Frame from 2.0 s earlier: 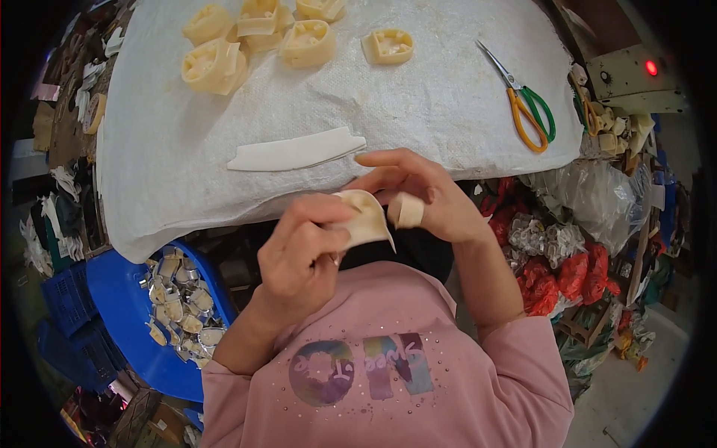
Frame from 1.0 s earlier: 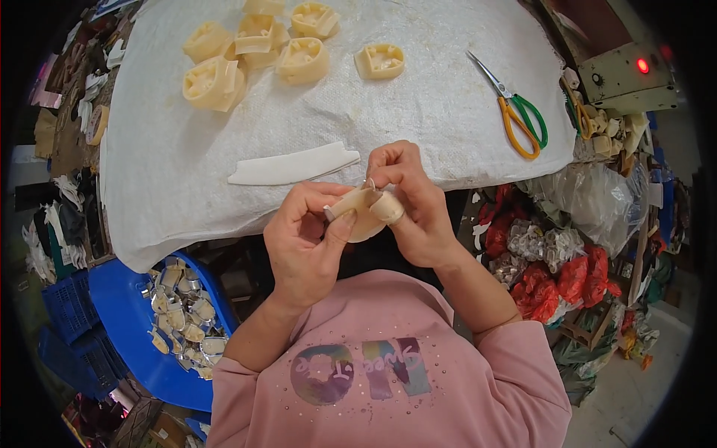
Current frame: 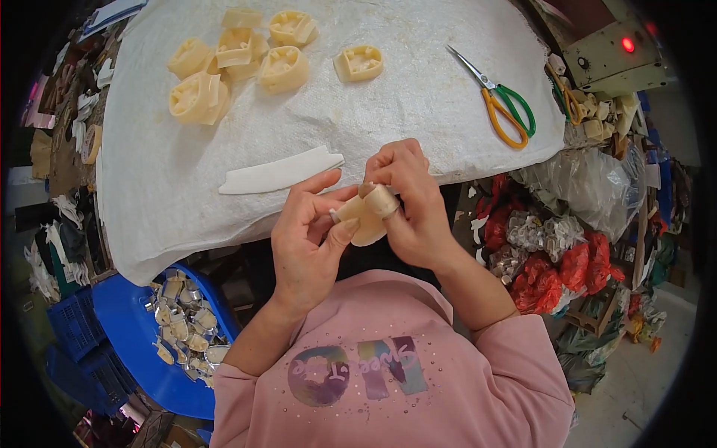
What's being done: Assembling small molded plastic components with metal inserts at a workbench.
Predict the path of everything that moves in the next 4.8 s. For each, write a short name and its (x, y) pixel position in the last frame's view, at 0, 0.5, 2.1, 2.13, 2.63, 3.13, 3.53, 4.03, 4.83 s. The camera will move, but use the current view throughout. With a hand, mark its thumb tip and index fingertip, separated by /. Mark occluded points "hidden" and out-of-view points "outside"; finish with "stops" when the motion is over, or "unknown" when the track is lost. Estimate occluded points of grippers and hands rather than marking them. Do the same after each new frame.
cream plastic heel block with silver wrap: (362, 218) (360, 211) (360, 243) (359, 241) (332, 214) (331, 215) (327, 208) (327, 196) (345, 215)
left hand: (357, 219)/(346, 204) (361, 263)/(353, 232) (324, 205)/(352, 163) (324, 203)/(346, 161) (293, 190)/(320, 159) (307, 196)/(323, 177) (326, 222)/(317, 160) (360, 254)/(292, 155) (350, 228)/(332, 187)
right hand: (366, 198)/(370, 185) (368, 236)/(358, 151) (348, 223)/(340, 218) (346, 222)/(337, 216) (354, 219)/(330, 170) (347, 220)/(332, 176) (338, 223)/(325, 163) (334, 228)/(331, 167) (351, 183)/(351, 185)

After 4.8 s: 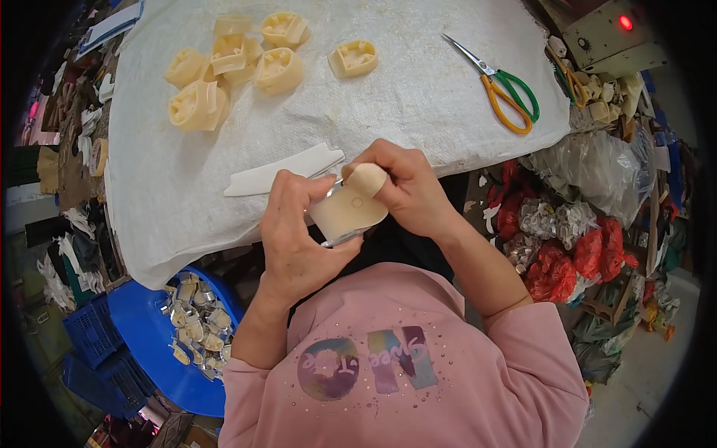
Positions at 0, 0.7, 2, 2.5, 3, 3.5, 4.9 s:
cream plastic heel block with silver wrap: (346, 212) (350, 195) (314, 196) (341, 206) (336, 194) (381, 164) (396, 133)
green and orange handled scissors: (495, 81) (495, 81) (495, 81) (495, 81) (495, 81) (489, 79) (546, 108)
left hand: (353, 224)/(331, 185) (358, 204)/(333, 167) (276, 204)/(308, 154) (325, 230)/(328, 171) (341, 225)/(328, 149) (392, 197)/(377, 137) (385, 158)/(388, 113)
right hand: (350, 180)/(352, 181) (372, 170)/(344, 161) (354, 211)/(347, 188) (368, 207)/(366, 191) (403, 183)/(407, 148) (486, 101)/(502, 74) (529, 118)/(523, 85)

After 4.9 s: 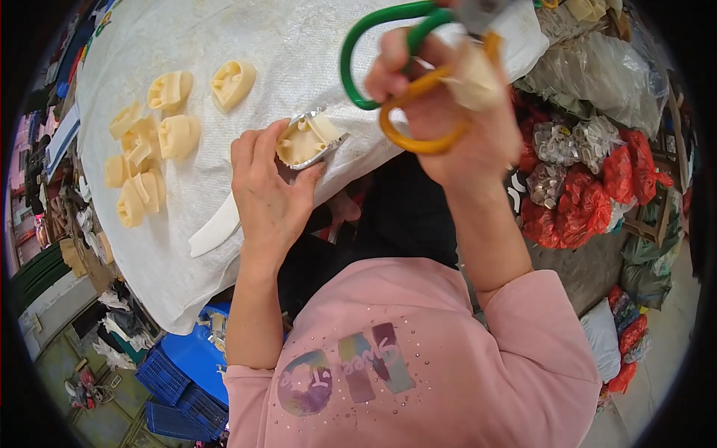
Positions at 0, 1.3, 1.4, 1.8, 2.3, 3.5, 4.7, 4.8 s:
cream plastic heel block with silver wrap: (308, 139) (306, 140) (308, 139) (304, 140) (304, 140) (257, 210) hidden hidden
green and orange handled scissors: (448, 34) (374, 70) (421, 68) (363, 77) (411, 83) (453, 57) (416, 12) (416, 12)
left hand: (310, 170)/(286, 125) (309, 164)/(289, 125) (309, 165)/(288, 125) (310, 164)/(289, 122) (306, 166)/(285, 124) (281, 226)/(222, 193) (221, 361)/(206, 378) (212, 332)/(192, 345)
right hand: (431, 61)/(410, 11) (385, 88)/(350, 45) (396, 89)/(355, 41) (356, 95)/(332, 51) (402, 98)/(379, 50) (459, 63)/(433, 17) (262, 179)/(235, 172) (250, 206)/(225, 201)

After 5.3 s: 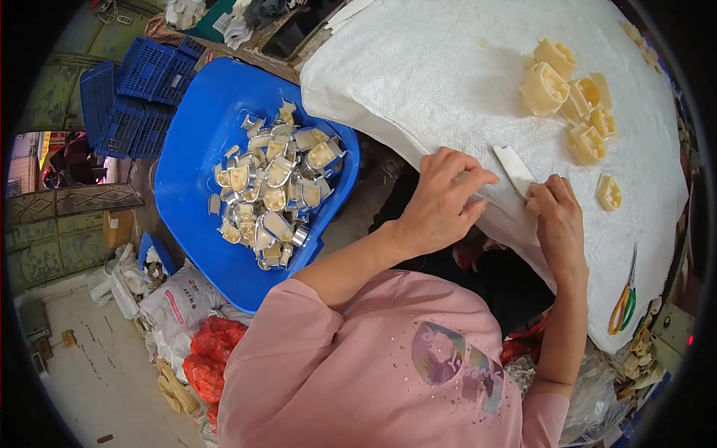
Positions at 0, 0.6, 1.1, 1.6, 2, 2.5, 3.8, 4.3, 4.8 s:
cream plastic heel block: (608, 192) (608, 192) (608, 192) (604, 190) (608, 237) (604, 268) (556, 247) (544, 245) (542, 241)
white-backed silver wrap strip: (519, 175) (520, 173) (528, 185) (521, 187) (522, 194) (527, 200) (529, 212) (523, 229) (521, 242)
left hand: (477, 202)/(491, 180) (513, 218)/(526, 202) (530, 232)/(541, 203) (526, 175)/(541, 180) (527, 182)/(540, 184) (532, 191)/(545, 191) (541, 216)/(550, 214) (527, 223)/(528, 221) (529, 240)/(537, 223)
right hand: (539, 207)/(536, 198) (543, 199)/(545, 189) (595, 245)/(609, 243) (602, 207)/(610, 179) (603, 241)/(623, 231) (597, 272)/(626, 265) (547, 253)/(578, 243) (537, 270)/(542, 256) (532, 260)/(538, 248)

